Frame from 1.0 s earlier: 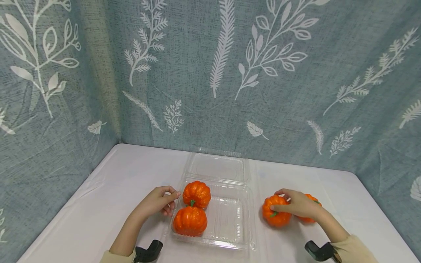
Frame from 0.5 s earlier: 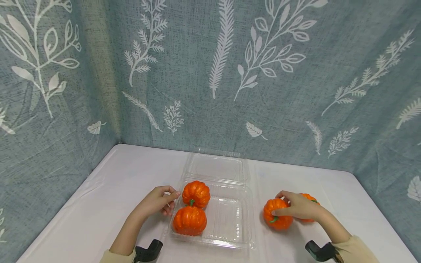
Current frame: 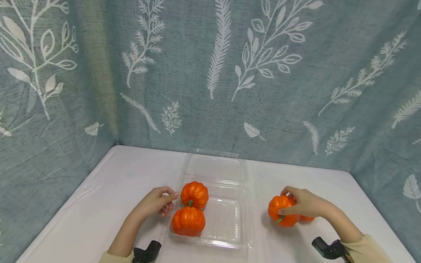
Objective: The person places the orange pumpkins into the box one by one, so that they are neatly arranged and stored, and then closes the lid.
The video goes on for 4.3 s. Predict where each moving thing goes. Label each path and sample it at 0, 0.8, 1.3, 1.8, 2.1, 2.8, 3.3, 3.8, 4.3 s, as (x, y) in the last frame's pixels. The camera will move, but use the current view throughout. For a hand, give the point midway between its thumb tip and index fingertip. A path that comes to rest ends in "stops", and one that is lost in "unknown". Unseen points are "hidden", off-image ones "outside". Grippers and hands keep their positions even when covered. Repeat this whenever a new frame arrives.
small orange pumpkin: (284, 210) (279, 203) (262, 194) (244, 190) (237, 193) (231, 196) (229, 197) (226, 201) (225, 201)
right hand: (270, 204) (264, 196) (249, 188) (233, 184) (226, 187) (220, 190) (217, 191) (215, 194) (214, 194)

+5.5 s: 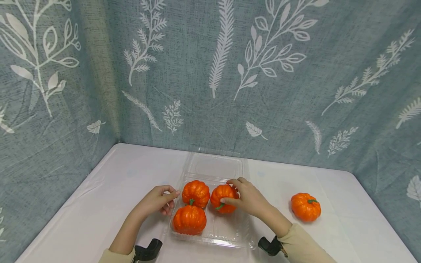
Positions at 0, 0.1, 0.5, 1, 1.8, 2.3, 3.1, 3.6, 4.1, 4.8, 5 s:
right hand: (216, 190) (216, 189) (216, 190) (217, 191) (219, 191) (228, 188) (284, 196) (289, 200) stops

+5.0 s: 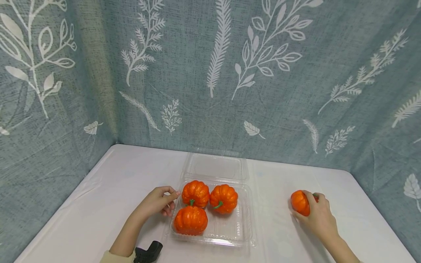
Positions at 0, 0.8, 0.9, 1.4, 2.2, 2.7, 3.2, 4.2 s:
small orange pumpkin: (304, 203) (301, 202) (299, 203) (296, 209) (279, 205) (261, 197) (242, 204) (226, 215)
right hand: (286, 200) (287, 200) (285, 199) (283, 201) (266, 197) (248, 191) (229, 195) (218, 203)

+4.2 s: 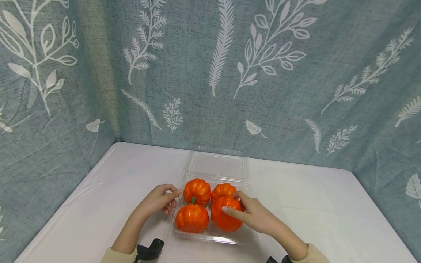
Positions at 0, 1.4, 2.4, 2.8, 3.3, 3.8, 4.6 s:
left hand: (174, 193) (174, 193) (174, 192) (170, 189) (166, 171) (170, 164) (182, 159)
right hand: (219, 202) (216, 213) (218, 214) (225, 202) (245, 177) (244, 173) (239, 171)

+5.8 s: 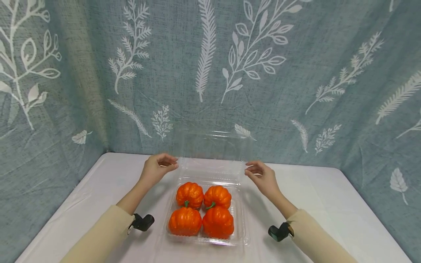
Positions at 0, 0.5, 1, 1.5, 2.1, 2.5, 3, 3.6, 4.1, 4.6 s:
clear plastic clamshell box: (208, 194) (208, 200) (207, 208) stops
left hand: (171, 162) (165, 172) (163, 186) (162, 203) (160, 210) (157, 230) (154, 234) stops
right hand: (236, 167) (239, 180) (239, 195) (240, 212) (238, 223) (238, 226) (239, 232) stops

